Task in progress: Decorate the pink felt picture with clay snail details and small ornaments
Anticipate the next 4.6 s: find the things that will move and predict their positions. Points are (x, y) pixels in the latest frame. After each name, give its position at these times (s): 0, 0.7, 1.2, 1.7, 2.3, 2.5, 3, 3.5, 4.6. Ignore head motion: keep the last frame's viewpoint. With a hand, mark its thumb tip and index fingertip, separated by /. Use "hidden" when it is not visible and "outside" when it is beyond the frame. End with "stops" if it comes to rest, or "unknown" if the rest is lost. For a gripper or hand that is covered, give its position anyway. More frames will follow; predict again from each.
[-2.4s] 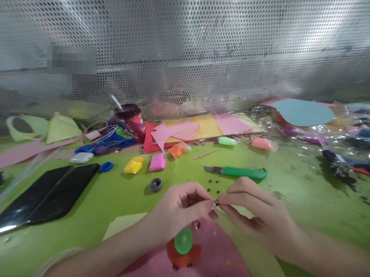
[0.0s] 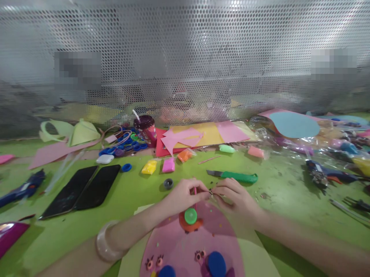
small lump of black clay: (210, 192) (214, 207) (212, 198) (211, 195) (213, 195) (212, 194) (213, 196) (204, 180) (206, 187)
left hand: (210, 195)/(208, 197) (211, 209)/(216, 211) (210, 199)/(213, 201) (211, 196)/(211, 200) (211, 196)/(212, 200) (210, 195)/(211, 199) (212, 197)/(212, 198) (203, 182)/(203, 179) (206, 187)/(205, 189)
right hand: (217, 193)/(212, 193) (229, 185)/(225, 186) (223, 186)/(217, 187) (220, 198)/(213, 196) (220, 196)/(215, 197) (222, 194)/(215, 193) (220, 198)/(216, 199) (226, 180)/(223, 183) (225, 186)/(225, 190)

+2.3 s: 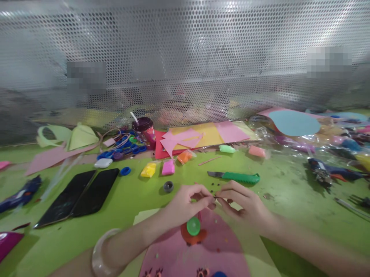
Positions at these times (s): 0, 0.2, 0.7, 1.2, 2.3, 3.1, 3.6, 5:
small lump of black clay: (214, 197) (214, 197) (215, 198) (205, 181) (207, 189) (205, 185) hidden (185, 173)
left hand: (212, 199)/(214, 203) (212, 197)/(213, 202) (213, 199)/(213, 200) (204, 184)/(204, 181) (207, 189)/(206, 191) (202, 186)/(205, 187) (187, 175)/(188, 176) unknown
right hand: (222, 198)/(217, 199) (224, 196)/(217, 196) (222, 200)/(218, 202) (228, 181)/(224, 184) (227, 188)/(226, 191) (227, 183)/(225, 188) (228, 184)/(223, 185) (226, 188)/(220, 188)

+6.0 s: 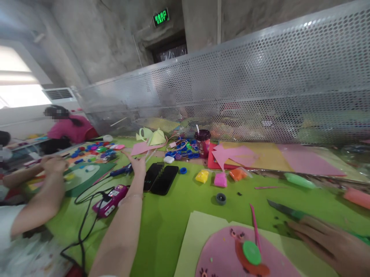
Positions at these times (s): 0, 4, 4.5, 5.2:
small bag of white clay: hidden (131, 103) (308, 224) (307, 236)
left hand: (142, 153)/(140, 152) (142, 109)/(139, 107) (279, 206)/(277, 202) (283, 218)/(283, 222)
right hand: (306, 234)/(290, 227) (306, 236)/(284, 224) (322, 239)/(329, 217) (324, 245)/(308, 230)

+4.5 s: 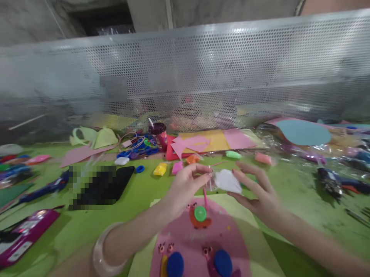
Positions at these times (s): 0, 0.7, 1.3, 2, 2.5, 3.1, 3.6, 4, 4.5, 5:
small bag of white clay: (226, 181) (226, 189) (221, 184) (216, 188) (222, 194) (218, 199) (213, 196) (207, 183) (206, 193) (210, 198)
left hand: (211, 174)/(210, 172) (213, 182)/(214, 185) (217, 191)/(216, 196) (226, 198)/(224, 207) (230, 208)/(220, 191) (224, 207)/(220, 194) (221, 201)/(213, 188) (209, 188)/(205, 175) (219, 204)/(212, 173) (219, 205)/(217, 178)
right hand: (235, 188)/(234, 172) (233, 192)/(227, 185) (230, 194)/(228, 183) (236, 204)/(230, 208) (239, 193)/(240, 201) (235, 198)/(229, 206) (239, 188)/(234, 190) (238, 183)/(238, 184) (238, 200)/(235, 199) (233, 213)/(225, 209)

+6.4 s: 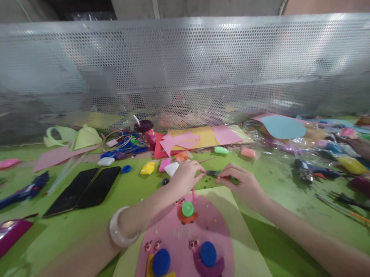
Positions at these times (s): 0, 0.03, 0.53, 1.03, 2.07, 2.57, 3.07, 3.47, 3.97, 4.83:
black smartphone with pink lock screen: (72, 192) (72, 192) (72, 192) (72, 192) (72, 192) (76, 188) (68, 176) (155, 170) (159, 172) (160, 175)
left hand: (205, 174)/(205, 174) (205, 175)/(205, 175) (206, 207)/(202, 200) (205, 208)/(204, 199) (140, 160)/(143, 158) (96, 173)/(90, 170) (87, 162)/(77, 161) (162, 154)/(160, 151) (148, 152)/(160, 151) (148, 156)/(159, 156)
right hand: (219, 177)/(218, 179) (219, 176)/(219, 179) (224, 180)/(224, 186) (225, 181)/(228, 185) (224, 183)/(227, 187) (223, 181)/(224, 185) (218, 179)/(213, 182) (155, 199)/(157, 179) (160, 197)/(160, 179) (161, 203)/(162, 185)

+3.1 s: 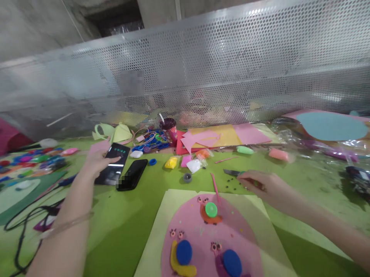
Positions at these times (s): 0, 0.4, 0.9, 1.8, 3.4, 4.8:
black smartphone with pink lock screen: (113, 164) (185, 165) (187, 167) (187, 170) (125, 177) (125, 177)
left hand: (125, 154)/(119, 153) (188, 150)/(186, 148) (176, 148)/(185, 148) (176, 151)/(185, 153) unknown
right hand: (243, 180)/(238, 183) (183, 191)/(183, 174) (187, 190)/(186, 174) (188, 196)/(188, 180) (246, 178)/(241, 176) (247, 177)/(242, 179)

